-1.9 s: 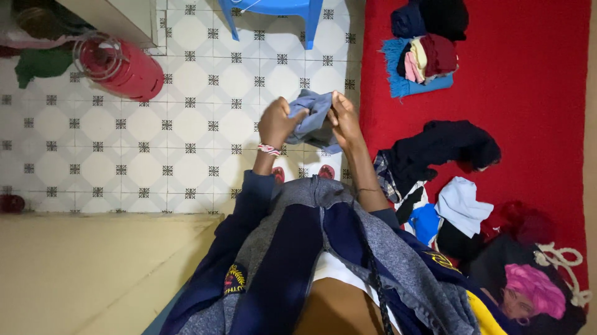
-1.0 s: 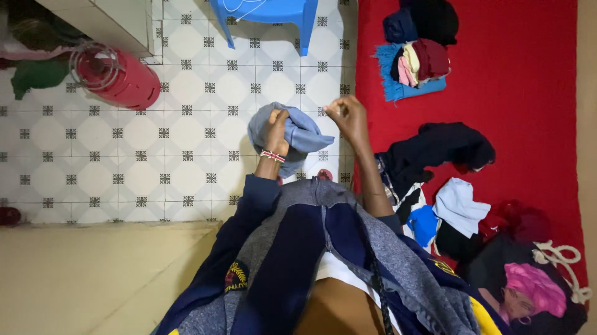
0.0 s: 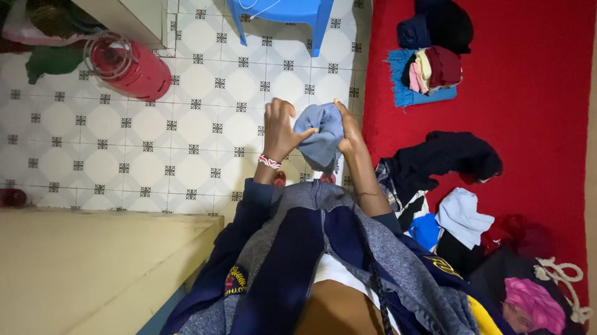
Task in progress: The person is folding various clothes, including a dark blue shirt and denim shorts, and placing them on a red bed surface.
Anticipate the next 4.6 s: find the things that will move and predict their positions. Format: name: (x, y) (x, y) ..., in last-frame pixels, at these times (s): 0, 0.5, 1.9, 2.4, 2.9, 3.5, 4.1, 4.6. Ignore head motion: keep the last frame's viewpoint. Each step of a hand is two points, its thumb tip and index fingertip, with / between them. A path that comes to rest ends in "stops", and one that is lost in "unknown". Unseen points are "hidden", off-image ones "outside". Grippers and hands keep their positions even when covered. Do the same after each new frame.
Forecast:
light blue denim jeans: (320, 133) (322, 134) (315, 120) (321, 129) (318, 127) (295, 123) (302, 130) (325, 119)
left hand: (315, 129)/(294, 114) (317, 114)/(310, 124) (308, 106)/(298, 107) (314, 112)/(300, 100) (290, 98)/(291, 113) (277, 101)/(295, 102) (275, 96)/(276, 98) (311, 114)/(303, 107)
right hand: (335, 100)/(325, 106) (336, 108)/(334, 110) (321, 106)/(322, 108) (345, 94)/(337, 104) (339, 104)/(342, 110) (317, 120)/(314, 107) (309, 109)/(311, 106) (345, 93)/(343, 94)

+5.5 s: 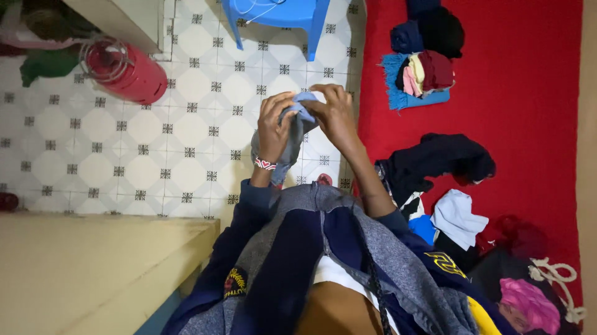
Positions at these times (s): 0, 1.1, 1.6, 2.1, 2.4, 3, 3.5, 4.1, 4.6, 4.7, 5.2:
light blue denim jeans: (294, 130) (312, 121) (319, 125) (315, 126) (309, 126) (292, 129) (305, 126) (313, 123) (306, 126) (305, 128) (305, 133)
left hand: (294, 110)/(293, 103) (311, 112)/(293, 109) (310, 111)/(295, 118) (291, 106)/(295, 112) (291, 112)/(295, 120) (277, 108)/(284, 116) (284, 106)/(275, 122) (290, 103)/(282, 116) (299, 109)/(288, 120) (296, 109)/(288, 120) (297, 111)/(295, 121)
right hand: (312, 113)/(305, 104) (326, 95)/(321, 93) (337, 93)/(332, 93) (351, 95)/(345, 90) (339, 106)/(335, 99) (308, 110)/(306, 105) (321, 100)/(320, 94) (336, 100)/(338, 95) (315, 108)/(322, 106) (319, 105)/(326, 103) (320, 110)/(320, 105)

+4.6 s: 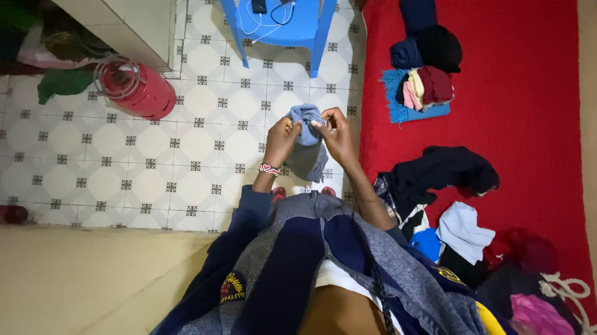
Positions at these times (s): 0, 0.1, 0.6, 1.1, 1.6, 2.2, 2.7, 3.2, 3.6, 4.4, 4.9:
light blue denim jeans: (307, 140) (306, 141) (306, 146) (302, 139) (303, 142) (318, 140) (314, 144) (304, 147) (299, 141) (309, 142) (321, 143)
left hand: (300, 123)/(289, 134) (297, 123)/(289, 134) (298, 125)/(296, 134) (297, 126)/(294, 134) (297, 123)/(291, 133) (307, 129)/(294, 137) (305, 123)/(304, 119) (297, 125)/(305, 130) (294, 128)/(303, 127) (298, 122)/(285, 130) (322, 135)/(311, 131)
right hand: (315, 122)/(322, 120) (319, 119)/(326, 117) (320, 123)/(320, 119) (316, 127)/(315, 119) (316, 123)/(315, 117) (342, 111)/(340, 103) (327, 120)/(324, 112) (316, 131)/(312, 121) (316, 126)/(308, 122) (335, 112)/(330, 108) (336, 112)/(332, 109)

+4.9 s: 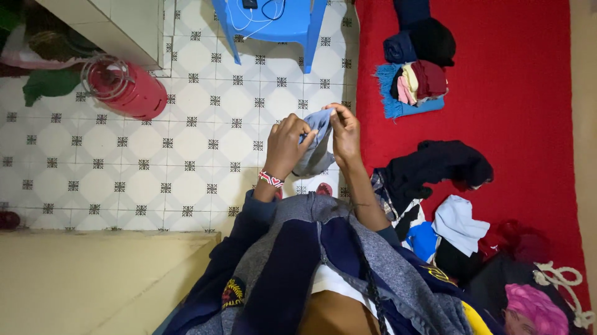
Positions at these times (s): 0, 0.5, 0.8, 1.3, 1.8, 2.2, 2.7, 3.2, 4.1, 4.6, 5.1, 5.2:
light blue denim jeans: (316, 142) (306, 146) (299, 152) (301, 147) (298, 144) (295, 138) (306, 127) (319, 103) (310, 115) (298, 116) (291, 139) (290, 137)
left hand: (318, 135)/(306, 131) (294, 119)/(299, 121) (297, 115)/(301, 121) (314, 131)/(302, 132) (284, 108)/(280, 119) (279, 98)/(275, 110) (298, 94)/(293, 106) (288, 133)/(288, 114) (294, 133)/(280, 92) (279, 112)/(277, 108) (275, 109)/(278, 113) (270, 108)/(273, 113)
right hand: (332, 111)/(327, 108) (322, 118)/(322, 111) (298, 132)/(311, 132) (324, 105)/(320, 120) (326, 113)/(328, 120) (312, 140)/(321, 134) (305, 133)/(305, 114) (328, 88)/(322, 82) (325, 90)/(317, 85) (325, 103)/(337, 91) (311, 121)/(314, 118) (311, 117)/(313, 122)

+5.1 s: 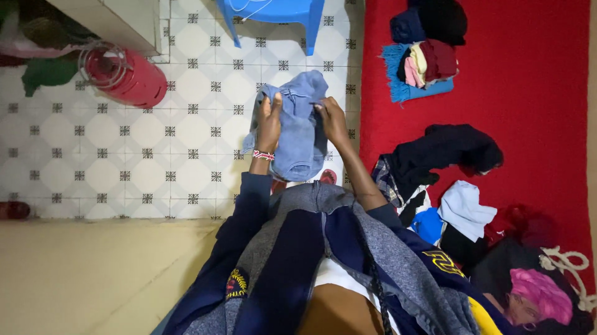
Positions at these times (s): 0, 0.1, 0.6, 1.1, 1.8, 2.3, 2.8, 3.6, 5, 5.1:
light blue denim jeans: (296, 126) (295, 123) (310, 118) (321, 113) (295, 116) (325, 127) (308, 113) (296, 120) (323, 114) (323, 114)
left hand: (278, 95)/(282, 99) (274, 94)/(277, 99) (298, 114)/(281, 121) (280, 107)/(280, 110) (284, 107)/(285, 106) (311, 117)/(292, 121) (270, 104)/(275, 93) (294, 108)/(287, 113) (287, 111)/(284, 108) (287, 111)/(286, 112)
right hand: (316, 106)/(319, 103) (316, 102)/(318, 107) (335, 84)/(320, 92) (377, 86)/(360, 83) (320, 115)/(320, 110) (343, 85)/(332, 93) (356, 92)/(348, 102) (309, 111)/(311, 112) (367, 97)/(352, 90) (368, 98)/(354, 91)

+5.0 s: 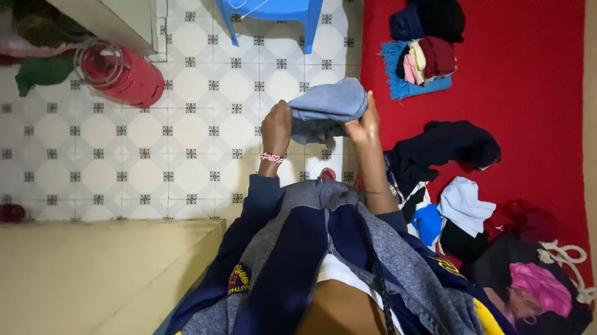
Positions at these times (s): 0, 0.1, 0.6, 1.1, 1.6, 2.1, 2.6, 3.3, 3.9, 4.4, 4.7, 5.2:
light blue denim jeans: (326, 109) (325, 108) (304, 109) (299, 115) (304, 123) (319, 123) (309, 117) (292, 121) (315, 121) (320, 115) (322, 118) (324, 129)
left hand: (290, 105)/(287, 103) (290, 105)/(288, 106) (283, 97)/(292, 93) (287, 101)/(295, 100) (286, 102)/(290, 100) (314, 110)/(307, 97) (275, 94)/(274, 90) (286, 103)/(287, 97) (309, 113)/(295, 119) (296, 110)/(294, 112) (311, 115)/(301, 103) (313, 109)/(312, 101)
right hand: (368, 91)/(354, 84) (370, 92)/(355, 86) (357, 91)/(353, 93) (310, 114)/(316, 107) (319, 113)/(314, 114) (333, 107)/(330, 109) (346, 108)/(344, 105) (303, 113)/(305, 104) (326, 91)/(326, 99) (348, 93)/(353, 108) (342, 99)/(344, 106) (334, 103)/(334, 108)

